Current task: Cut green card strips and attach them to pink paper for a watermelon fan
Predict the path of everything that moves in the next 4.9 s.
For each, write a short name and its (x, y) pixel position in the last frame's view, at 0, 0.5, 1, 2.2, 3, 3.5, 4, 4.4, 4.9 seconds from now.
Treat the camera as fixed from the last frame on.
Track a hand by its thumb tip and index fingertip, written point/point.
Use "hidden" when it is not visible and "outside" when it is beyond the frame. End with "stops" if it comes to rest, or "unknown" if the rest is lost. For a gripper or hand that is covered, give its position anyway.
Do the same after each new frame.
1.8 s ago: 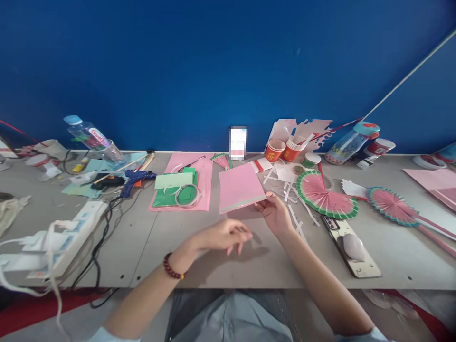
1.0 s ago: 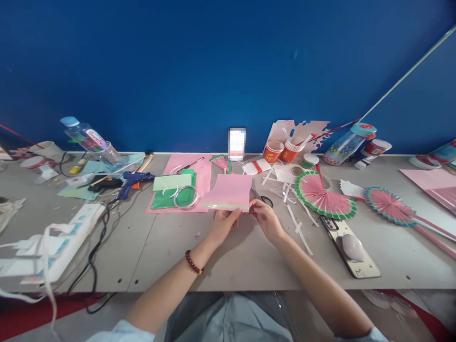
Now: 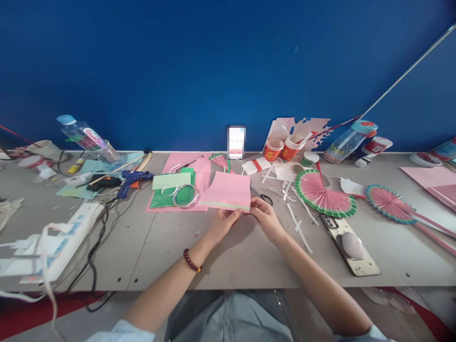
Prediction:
pink paper sheet with pale green edge: (227, 192) (226, 191) (227, 191) (222, 191) (230, 194) (243, 208) (213, 225) (208, 231) (206, 231)
left hand: (243, 209)/(244, 214) (239, 205)/(239, 212) (241, 208)/(241, 213) (242, 206)/(238, 216) (253, 219)/(249, 209) (222, 191)/(226, 192) (190, 237)/(175, 222) (188, 251)/(178, 236) (220, 267)/(225, 249)
right hand: (247, 208)/(247, 205) (250, 203)/(249, 206) (248, 207)/(246, 210) (252, 200)/(248, 207) (254, 198)/(255, 203) (273, 200)/(276, 203) (252, 197)/(247, 200) (254, 199)/(250, 206) (230, 187)/(230, 188)

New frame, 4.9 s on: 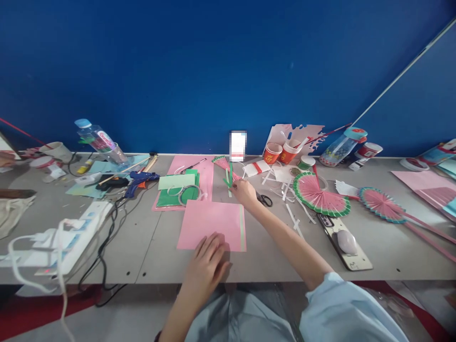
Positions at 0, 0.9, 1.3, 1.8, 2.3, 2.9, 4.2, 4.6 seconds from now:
pink paper sheet with pale green edge: (212, 225) (220, 231) (219, 230) (219, 230) (219, 230) (219, 230) (237, 246) (257, 247)
dark green card strip: (232, 187) (229, 185) (230, 185) (231, 194) (240, 247) (231, 239) (276, 228) (284, 243)
left hand: (224, 261)/(229, 245) (238, 266)/(242, 250) (237, 268)/(242, 251) (227, 246)/(223, 223) (241, 247)/(245, 252) (234, 236)/(234, 241) (243, 259)/(247, 240) (262, 261)/(259, 241)
right hand: (232, 188)/(232, 189) (236, 189)/(232, 189) (239, 191)/(234, 192) (245, 198)/(237, 198) (274, 226)/(267, 225) (260, 236)/(247, 243) (278, 234)/(274, 230) (265, 229)/(264, 231)

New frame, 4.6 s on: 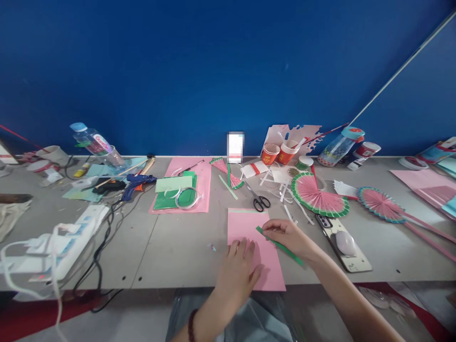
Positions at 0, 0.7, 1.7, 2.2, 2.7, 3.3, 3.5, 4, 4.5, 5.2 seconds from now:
dark green card strip: (281, 246) (277, 205) (236, 214) (232, 213) stops
black-handled scissors: (259, 200) (256, 198) (256, 188) stops
left hand: (260, 264)/(256, 244) (246, 266)/(246, 246) (228, 222)/(229, 224) (233, 235)/(237, 227) stops
right hand: (262, 231)/(261, 234) (264, 193)/(266, 195) (237, 211)/(237, 213) stops

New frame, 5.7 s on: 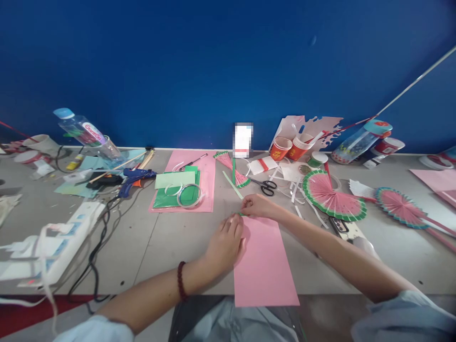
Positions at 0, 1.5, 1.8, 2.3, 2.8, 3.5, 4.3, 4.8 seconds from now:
dark green card strip: (240, 214) (244, 214) (243, 214) (241, 214) (239, 209) (236, 211) (221, 202) (243, 203)
right hand: (243, 213)/(244, 211) (247, 211)/(247, 211) (247, 211)/(246, 211) (244, 211)/(245, 209) (234, 205)/(235, 203) (227, 204)/(227, 202) (220, 197)/(219, 196) (247, 201)/(242, 203)

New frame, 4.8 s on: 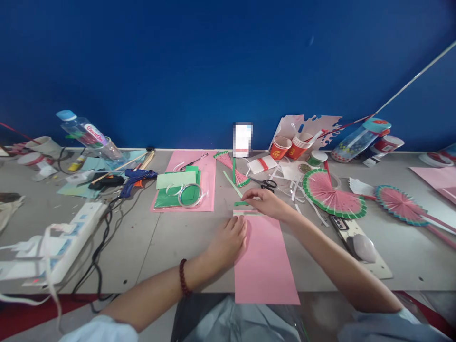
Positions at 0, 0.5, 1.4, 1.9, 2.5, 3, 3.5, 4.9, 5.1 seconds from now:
pink paper sheet with pale green edge: (264, 256) (263, 256) (264, 256) (264, 256) (263, 256) (274, 249) (275, 247) stops
dark green card strip: (243, 202) (251, 210) (249, 213) (248, 210) (253, 209) (253, 208) (243, 206) (241, 209) (241, 209)
left hand: (244, 238)/(249, 224) (243, 225)/(241, 223) (233, 215)/(235, 218) (234, 215)/(235, 218) (238, 225)/(241, 222) (255, 253)/(255, 230) (255, 254)/(254, 231) (248, 245)/(247, 229) (247, 245)/(247, 229)
right hand: (247, 199)/(242, 202) (256, 210)/(245, 212) (243, 214)/(245, 220) (246, 215)/(240, 214) (244, 210)/(244, 215) (244, 211)/(245, 214) (236, 214)/(241, 217) stops

